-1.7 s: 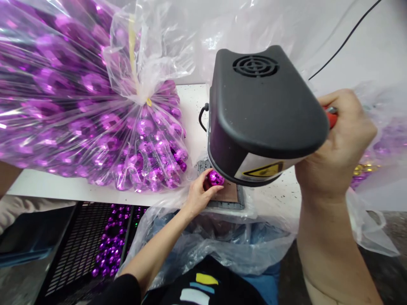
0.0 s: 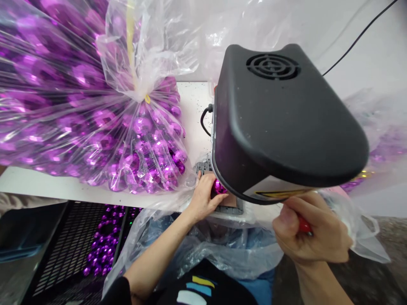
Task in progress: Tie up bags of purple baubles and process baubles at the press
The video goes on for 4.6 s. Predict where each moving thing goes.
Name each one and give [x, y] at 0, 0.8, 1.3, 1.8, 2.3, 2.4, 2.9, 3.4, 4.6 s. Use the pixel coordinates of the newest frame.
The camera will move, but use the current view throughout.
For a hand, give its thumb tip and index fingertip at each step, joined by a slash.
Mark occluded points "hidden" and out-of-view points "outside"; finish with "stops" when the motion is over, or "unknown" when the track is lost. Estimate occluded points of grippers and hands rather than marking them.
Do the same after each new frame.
red press lever handle: [303, 225] [290, 222] [360, 188] [370, 177] [361, 133] [364, 131] [364, 136] [367, 136] [346, 217]
purple faceted bauble: [220, 186] [218, 188] [219, 187] [190, 239] hidden hidden hidden hidden hidden
purple faceted bauble: hidden hidden hidden [177, 160] [180, 158] [177, 163] [203, 204] [208, 190] [220, 186]
left hand: [226, 195]/[222, 180] [228, 194]/[223, 182] [225, 197]/[220, 180] [186, 181]/[189, 173] [187, 165]/[181, 148] [187, 171]/[177, 148] [198, 189]/[213, 194] [210, 190]/[209, 179] [226, 194]/[223, 178]
right hand: [279, 205]/[276, 201] [269, 205]/[269, 208] [322, 179]/[308, 170] [335, 145]/[312, 146] [316, 110]/[307, 126] [317, 110]/[308, 126] [311, 113]/[304, 125] [312, 112]/[308, 129] [298, 190]/[302, 181]

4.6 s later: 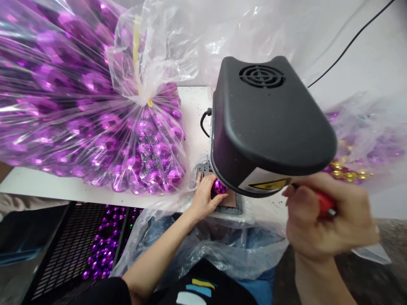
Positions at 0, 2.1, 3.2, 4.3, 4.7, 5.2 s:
large tied bag of purple baubles: [89, 100] [89, 100] [11, 84] [17, 81] [32, 82] [8, 83]
red press lever handle: [323, 203] hidden [333, 133] stops
purple faceted bauble: [220, 186] [205, 243] hidden hidden hidden hidden
left hand: [226, 194]/[223, 179] [188, 183]/[194, 178] [142, 153]/[123, 138] [109, 158]/[74, 163] [117, 152]/[84, 153] [136, 181]/[123, 164]

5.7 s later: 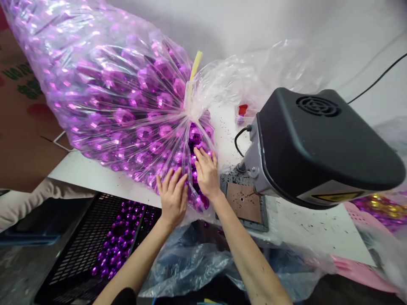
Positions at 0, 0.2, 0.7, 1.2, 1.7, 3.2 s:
large tied bag of purple baubles: [121, 100] [124, 104] [121, 102] [132, 101] [170, 121] [170, 121]
purple faceted bauble: hidden hidden hidden [199, 180] [206, 181] [246, 197]
left hand: [188, 188]/[190, 174] [203, 204]/[204, 188] [195, 186]/[207, 175] [190, 196]/[191, 193] [208, 186]/[209, 172] [251, 205]/[248, 190]
right hand: [196, 162]/[193, 149] [200, 171]/[195, 158] [197, 194]/[198, 177] [200, 201]/[195, 185] [217, 225]/[212, 211] outside

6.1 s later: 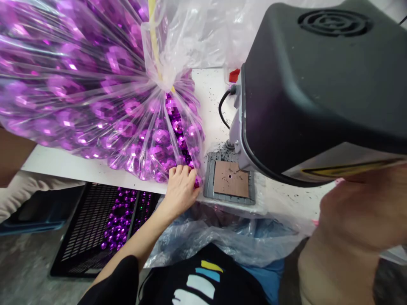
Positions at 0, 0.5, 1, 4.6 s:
open clear plastic bag: [226, 237] [227, 248] [232, 256] [228, 239]
left hand: [199, 184]/[197, 173] [182, 259]/[190, 249] [196, 238]/[197, 234] [240, 182]/[236, 168]
right hand: outside/[361, 111] [289, 277]/[266, 266] [265, 291]/[242, 272] unknown

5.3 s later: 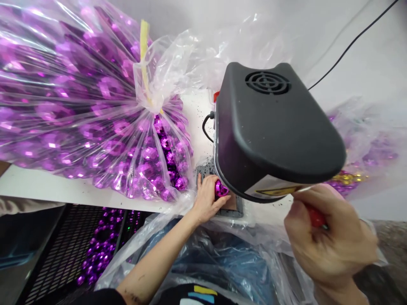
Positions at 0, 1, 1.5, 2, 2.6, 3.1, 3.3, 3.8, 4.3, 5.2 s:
red press lever handle: [316, 218] [274, 214] [298, 207] [341, 195] [341, 195] [346, 183] [347, 180] [348, 179] [320, 217] hidden
purple faceted bauble: [221, 189] [222, 188] [209, 239] hidden hidden hidden hidden hidden hidden hidden
purple faceted bauble: [181, 183] [181, 183] [181, 183] [185, 181] [207, 185] [213, 186] [213, 185] [221, 189] stops
left hand: [228, 196]/[224, 182] [230, 195]/[225, 181] [219, 242]/[214, 210] [184, 186]/[185, 172] [203, 182]/[206, 178] [216, 191]/[217, 176] [217, 190]/[215, 174] [227, 196]/[223, 182] stops
right hand: [287, 200]/[288, 199] [263, 203]/[258, 203] unknown

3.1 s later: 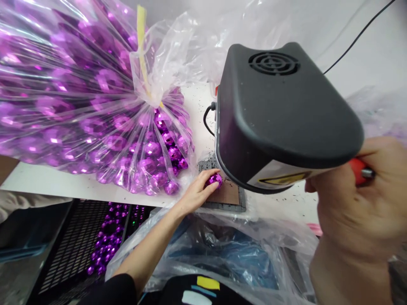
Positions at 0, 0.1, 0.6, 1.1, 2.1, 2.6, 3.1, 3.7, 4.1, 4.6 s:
red press lever handle: [360, 172] [362, 169] [362, 168] [329, 210] hidden hidden [365, 171] hidden hidden hidden
purple faceted bauble: [215, 180] [215, 179] [223, 183] [224, 184] [223, 183] [205, 238] hidden hidden hidden hidden
purple faceted bauble: hidden hidden hidden hidden hidden [180, 164] [195, 179] [208, 189] [212, 178] [222, 182]
left hand: [218, 185]/[219, 171] [220, 185]/[217, 168] [229, 190]/[225, 176] [228, 191]/[226, 174] [227, 190]/[225, 175] [185, 173]/[188, 161] [203, 186]/[196, 166] [204, 185]/[211, 178] [216, 183]/[213, 168] [228, 191]/[225, 173]
right hand: [313, 153]/[311, 154] [314, 152]/[312, 154] [314, 151]/[313, 154] [292, 190]/[290, 196] unknown

